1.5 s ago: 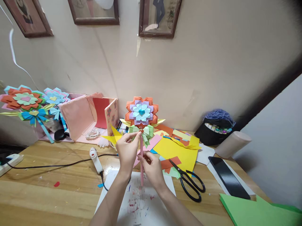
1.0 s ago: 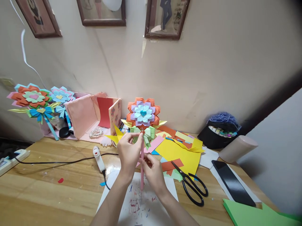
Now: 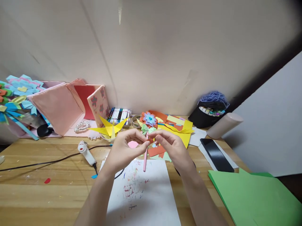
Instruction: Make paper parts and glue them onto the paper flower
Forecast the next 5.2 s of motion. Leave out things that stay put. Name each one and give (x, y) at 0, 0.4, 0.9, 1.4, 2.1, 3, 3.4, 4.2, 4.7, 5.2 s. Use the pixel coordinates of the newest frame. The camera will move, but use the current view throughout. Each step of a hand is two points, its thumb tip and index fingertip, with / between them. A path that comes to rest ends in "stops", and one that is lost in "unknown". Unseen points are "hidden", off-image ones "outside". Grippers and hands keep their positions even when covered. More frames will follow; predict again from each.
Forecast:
white hot glue gun: (86, 153) (86, 153) (86, 153) (86, 153) (87, 154) (79, 160) (80, 160) (164, 157) (162, 148) (161, 140)
small orange paper piece: (149, 139) (152, 143) (149, 141) (104, 155) (58, 168) (58, 166) (59, 165) (112, 167) stops
left hand: (150, 143)/(148, 144) (152, 144)/(149, 146) (151, 143)/(149, 146) (125, 163)/(130, 175) (60, 166)/(62, 164) (59, 165)/(61, 164) (59, 164)/(62, 163) (112, 166)/(108, 168) (148, 151)/(147, 153) (145, 150)/(145, 151)
right hand: (155, 135)/(148, 135) (154, 137)/(153, 141) (149, 140)/(149, 141) (126, 166)/(125, 166) (84, 162)/(88, 157) (78, 170)/(82, 171) (78, 170)/(81, 171) (157, 160)/(156, 165) unknown

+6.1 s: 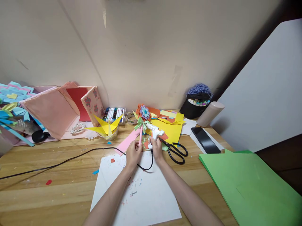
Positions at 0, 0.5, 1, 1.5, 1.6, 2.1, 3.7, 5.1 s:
orange, purple and blue paper flower with pink stem and green bow: (143, 122) (143, 121) (143, 121) (143, 121) (142, 121) (142, 118) (41, 121) (81, 121)
white hot glue gun: (155, 131) (157, 132) (156, 131) (156, 132) (157, 133) (165, 132) (42, 167) (42, 167)
left hand: (142, 144)/(141, 145) (141, 143)/(141, 145) (141, 143)/(141, 145) (141, 143)/(141, 145) (141, 143)/(141, 145) (140, 142)/(140, 143) (36, 169)/(46, 166) (78, 159)/(86, 156)
right hand: (151, 137)/(151, 141) (153, 137)/(153, 141) (152, 136)/(153, 142) (152, 137)/(153, 142) (152, 138)/(153, 142) (159, 137)/(157, 142) (56, 176)/(56, 174) (99, 136)/(102, 133)

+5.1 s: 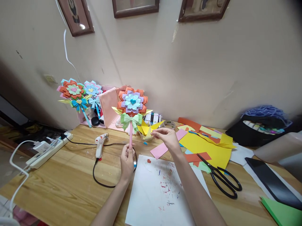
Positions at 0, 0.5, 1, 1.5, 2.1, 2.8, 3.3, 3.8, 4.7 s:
orange, purple and blue paper flower with pink stem and green bow: (131, 116) (145, 121) (147, 121) (148, 121) (139, 120) (136, 121) (135, 121) (133, 118) (140, 121)
small orange paper piece: (149, 161) (149, 161) (149, 161) (149, 161) (149, 161) (149, 161) (149, 161) (149, 161) (162, 141)
left hand: (132, 146)/(135, 146) (141, 151)/(143, 151) (143, 153)/(144, 152) (143, 154)/(144, 153) (139, 152)/(140, 151) (138, 153)/(138, 152) (137, 152)/(137, 150) (134, 150)/(136, 150) (139, 152)/(141, 152)
right hand: (153, 132)/(153, 131) (152, 132)/(153, 130) (153, 130)/(153, 132) (151, 131)/(152, 134) (148, 134)/(149, 137) (160, 118)/(161, 119) (151, 123)/(150, 123) (152, 160)/(151, 160) (164, 142)/(163, 142)

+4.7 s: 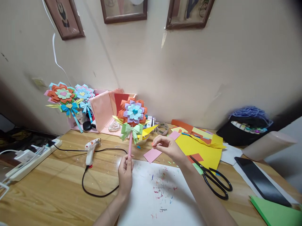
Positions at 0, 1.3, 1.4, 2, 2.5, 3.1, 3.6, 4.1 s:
orange, purple and blue paper flower with pink stem and green bow: (132, 126) (154, 136) (154, 136) (150, 135) (146, 134) (152, 136) (148, 136) (155, 137)
small orange paper piece: (153, 145) (155, 140) (155, 140) (159, 136) (149, 140) (151, 142) (155, 137) (157, 140)
left hand: (131, 157)/(133, 157) (148, 170)/(150, 173) (148, 170)/(150, 173) (146, 168)/(148, 170) (144, 168)/(148, 170) (148, 171)/(151, 173) (145, 169)/(149, 171) (149, 172)/(153, 174)
right hand: (154, 147)/(154, 147) (156, 140)/(155, 141) (156, 140)/(155, 142) (160, 136)/(164, 135) (150, 141)/(156, 137) (151, 141)/(154, 145) (157, 139)/(156, 138) (159, 141)/(158, 143)

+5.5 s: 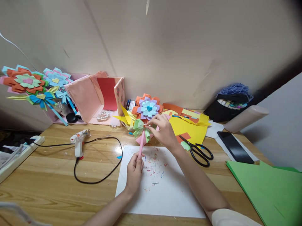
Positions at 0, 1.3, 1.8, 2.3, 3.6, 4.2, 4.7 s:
orange, purple and blue paper flower with pink stem and green bow: (145, 122) (159, 124) stops
black scissors: (197, 151) (197, 151) (197, 151) (192, 152) (174, 157) (178, 165) (184, 168)
small orange paper piece: (145, 126) (190, 128) (181, 129) (176, 133) (169, 132) (166, 136) (163, 142)
left hand: (141, 156)/(145, 157) (187, 132)/(184, 131) (182, 129)/(178, 132) (178, 133)/(173, 138) (170, 131)/(163, 136) (166, 137)/(162, 139) (163, 143)/(159, 145)
right hand: (147, 126)/(146, 126) (192, 129)/(190, 129) (184, 130)/(181, 131) (198, 155)/(199, 150) (197, 155)/(174, 164) (199, 167)/(181, 170) (199, 167)/(189, 175)

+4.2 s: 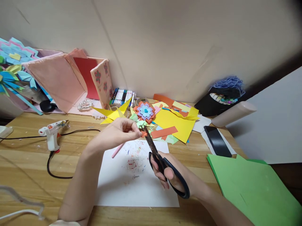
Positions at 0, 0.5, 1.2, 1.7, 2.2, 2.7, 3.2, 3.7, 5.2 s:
black scissors: (159, 159) (163, 162) (168, 128) (159, 139) (155, 146) (155, 146) (156, 149) (156, 150) hidden
small orange paper piece: (143, 134) (138, 142) (152, 132) (148, 125) (145, 125) (147, 123) (145, 124) (143, 127) (162, 136)
left hand: (144, 135)/(138, 138) (139, 142)/(134, 145) (154, 133)/(149, 136) (150, 125)/(144, 131) (146, 124)/(140, 130) (149, 123)/(143, 130) (147, 124)/(142, 130) (143, 126)/(140, 131) (149, 143)/(158, 132)
right hand: (171, 174)/(157, 170) (172, 173)/(164, 175) (156, 130)/(156, 134) (172, 138)/(150, 152) (164, 151)/(150, 159) (164, 152)/(151, 158) (160, 156)/(153, 159) (146, 159)/(155, 160) (163, 133)/(163, 131)

